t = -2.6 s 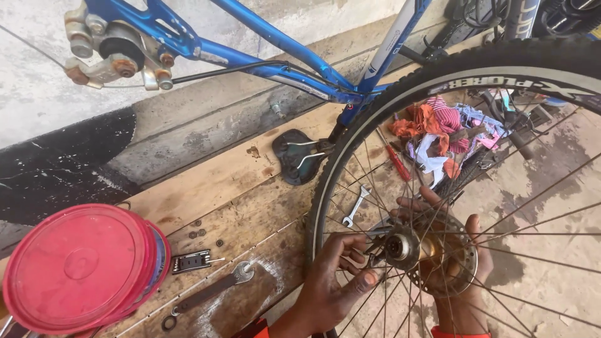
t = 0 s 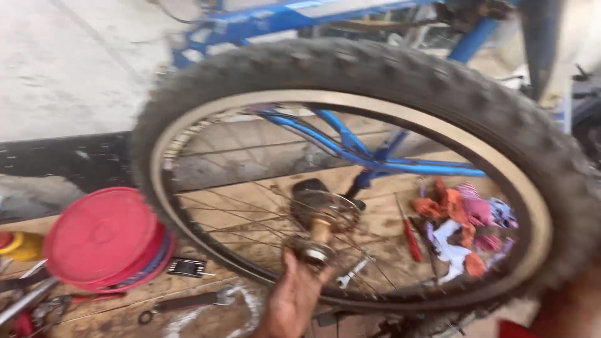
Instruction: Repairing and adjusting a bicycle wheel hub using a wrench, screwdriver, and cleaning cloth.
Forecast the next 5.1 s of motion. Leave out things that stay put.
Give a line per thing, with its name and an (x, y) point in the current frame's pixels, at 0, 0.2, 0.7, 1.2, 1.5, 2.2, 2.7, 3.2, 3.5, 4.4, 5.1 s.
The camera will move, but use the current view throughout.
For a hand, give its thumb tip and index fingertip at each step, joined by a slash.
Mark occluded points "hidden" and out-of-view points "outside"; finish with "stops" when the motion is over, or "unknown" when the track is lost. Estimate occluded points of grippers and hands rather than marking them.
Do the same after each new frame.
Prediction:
bicycle wheel with knobby tire: (347, 188) (312, 168) (295, 173) (321, 166) (316, 161) (324, 164) (325, 163) (332, 162) (329, 162) (334, 163) (335, 161)
red-handled screwdriver: (408, 231) (408, 231) (408, 231) (408, 231) (412, 231) (430, 251) (392, 278) (379, 265) (374, 263) (348, 257) (358, 267)
small dark hub seal ring: (339, 227) (339, 227) (339, 227) (339, 227) (339, 227) (339, 227) (339, 227) (339, 227) (339, 227) (332, 227) (339, 244)
left hand: (289, 253)/(315, 231) (304, 244)/(327, 222) (320, 235)/(329, 210) (311, 230)/(327, 208) (310, 229)/(328, 207) (307, 225)/(314, 219) (318, 221)/(326, 210) (325, 225)/(325, 209) (325, 227)/(324, 208) (320, 229)/(327, 205) (323, 241)/(312, 209)

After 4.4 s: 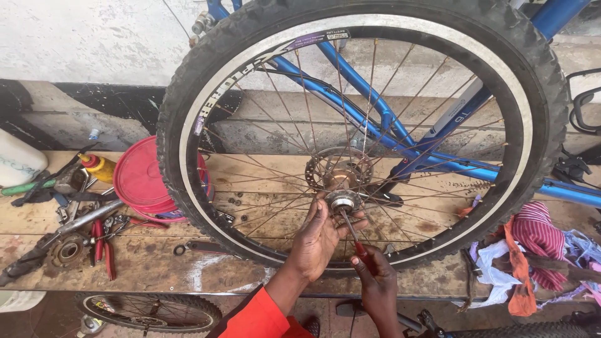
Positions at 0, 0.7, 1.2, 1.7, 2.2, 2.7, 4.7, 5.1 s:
bicycle wheel with knobby tire: (355, 143) (354, 140) (340, 133) stops
red-handled screwdriver: (359, 246) (365, 257) (379, 269) (385, 271) (366, 281) (365, 301) (403, 303) (428, 285)
small dark hub seal ring: (344, 209) (344, 227) (358, 236) (372, 238) (350, 247) (324, 250) (229, 282) (307, 278)
left hand: (323, 204)/(338, 184) (321, 215)/(322, 185) (332, 231)/(318, 196) (335, 243)/(321, 209) (347, 275)/(331, 227) (346, 264)/(335, 238) (248, 283)/(242, 271) (311, 293)/(314, 275)
right hand: (353, 260)/(356, 246) (363, 272)/(362, 261) (376, 288)/(376, 274) (383, 297)/(378, 285) (370, 310)/(360, 297) (369, 324)/(359, 310) (392, 321)/(393, 320) (417, 296)/(429, 287)

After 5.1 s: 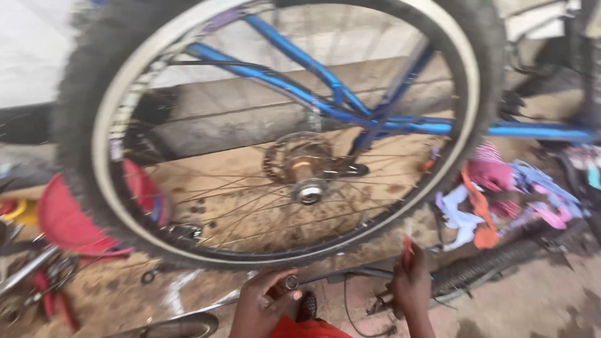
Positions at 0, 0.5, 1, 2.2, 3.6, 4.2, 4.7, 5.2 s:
red-handled screwdriver: (407, 248) (380, 214) stops
small dark hub seal ring: (291, 282) (285, 275) (288, 275) (281, 241) (262, 284) (259, 295) (258, 303) (252, 297)
orange cleaning rag: (480, 208) (480, 208) (463, 166) hidden (250, 329) (249, 329) (255, 335) (271, 332)
pale blue rag: (456, 216) (456, 216) (456, 216) (441, 251) (341, 275) stops
left hand: (299, 291)/(298, 272) (293, 289)/(292, 262) (295, 289)/(293, 260) (285, 254)/(293, 223) (252, 284)/(256, 293) (249, 296)/(254, 299) (252, 305)/(253, 306) (242, 292)/(247, 298)
right hand: (399, 260)/(408, 249) (413, 216)/(414, 216) (467, 167)/(470, 173) (590, 306)/(539, 299) (274, 308)/(278, 301) (269, 300)/(265, 309) (271, 309)/(269, 312) (306, 320)/(304, 317)

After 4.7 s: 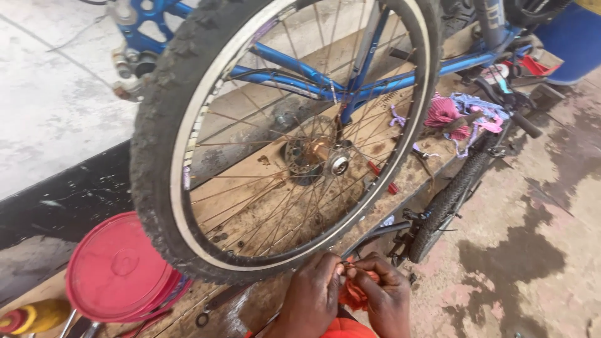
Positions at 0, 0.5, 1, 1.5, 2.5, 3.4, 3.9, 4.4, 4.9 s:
small dark hub seal ring: (344, 267) (335, 266) (336, 258) (333, 259) hidden hidden hidden hidden hidden
orange cleaning rag: (357, 289) (369, 280) (348, 281) (344, 289) (356, 291) (351, 293) (355, 288) (349, 287) (354, 296)
left hand: (341, 269)/(340, 272) (325, 266)/(330, 270) (330, 258)/(323, 271) (328, 258)/(321, 269) (324, 290)/(334, 288) (311, 293)/(336, 284) (342, 272)/(341, 273) (332, 262)/(338, 278) (330, 292)/(341, 290)
right hand: (351, 271)/(351, 274) (384, 263)/(382, 261) (358, 270)/(345, 260) (341, 274)/(337, 278) (353, 281)/(346, 281) (351, 280)/(343, 291) (361, 264)/(359, 279) (353, 268)/(351, 278) (358, 294)/(358, 309)

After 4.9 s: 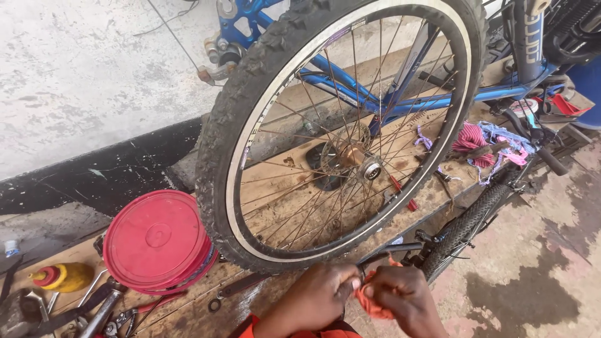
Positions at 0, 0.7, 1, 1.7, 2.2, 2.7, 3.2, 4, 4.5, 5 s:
small dark hub seal ring: hidden (388, 280) (395, 275) (411, 264) (423, 256) (393, 252) (369, 248) (378, 251) (383, 252) hidden
orange cleaning rag: (374, 295) (409, 282) (417, 264) (443, 279) (411, 288) (387, 272) (386, 259) (381, 251) (378, 261) (381, 247)
left hand: (352, 287)/(361, 288) (385, 272)/(388, 238) (412, 282)/(421, 275) (423, 277)/(450, 267) (411, 264)/(423, 255) (380, 247)/(378, 258) (370, 248)/(359, 263) (388, 264)/(376, 267) (382, 257)/(380, 267) (386, 253)/(382, 257)
right hand: (377, 294)/(377, 308) (435, 259)/(432, 247) (421, 256)/(406, 244) (454, 258)/(432, 255) (411, 259)/(409, 261) (403, 231)/(389, 248) (401, 231)/(384, 237) (377, 240)/(378, 257) (385, 245)/(380, 241) (389, 229)/(381, 254)

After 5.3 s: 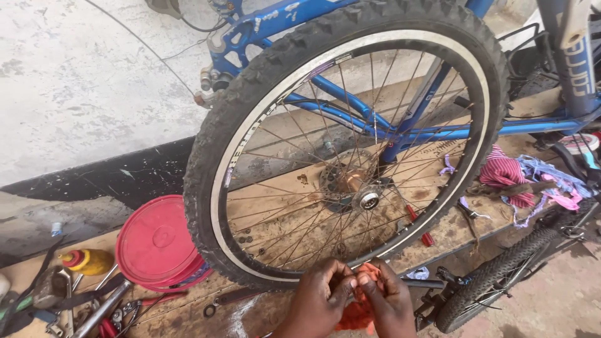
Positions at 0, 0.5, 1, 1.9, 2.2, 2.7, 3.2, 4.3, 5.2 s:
small dark hub seal ring: hidden hidden (346, 277) hidden hidden (329, 284) hidden (188, 320) (188, 320)
orange cleaning rag: (361, 299) (356, 288) (347, 308) (346, 311) (343, 303) (347, 307) (386, 325) (399, 316) (344, 325)
left hand: (351, 280)/(348, 285) (346, 277)/(344, 280) (339, 283)/(344, 277) (349, 289)/(339, 296) (331, 288)/(333, 292) (334, 291)/(331, 295) (216, 334)/(216, 331) (244, 308)/(231, 337) (331, 301)/(352, 295)
right hand: (360, 275)/(356, 278) (356, 270)/(355, 274) (356, 267)/(349, 271) (371, 261)/(356, 275) (342, 285)/(335, 271) (348, 279)/(337, 278) (391, 303)/(389, 304) (407, 295)/(402, 289) (362, 280)/(344, 323)

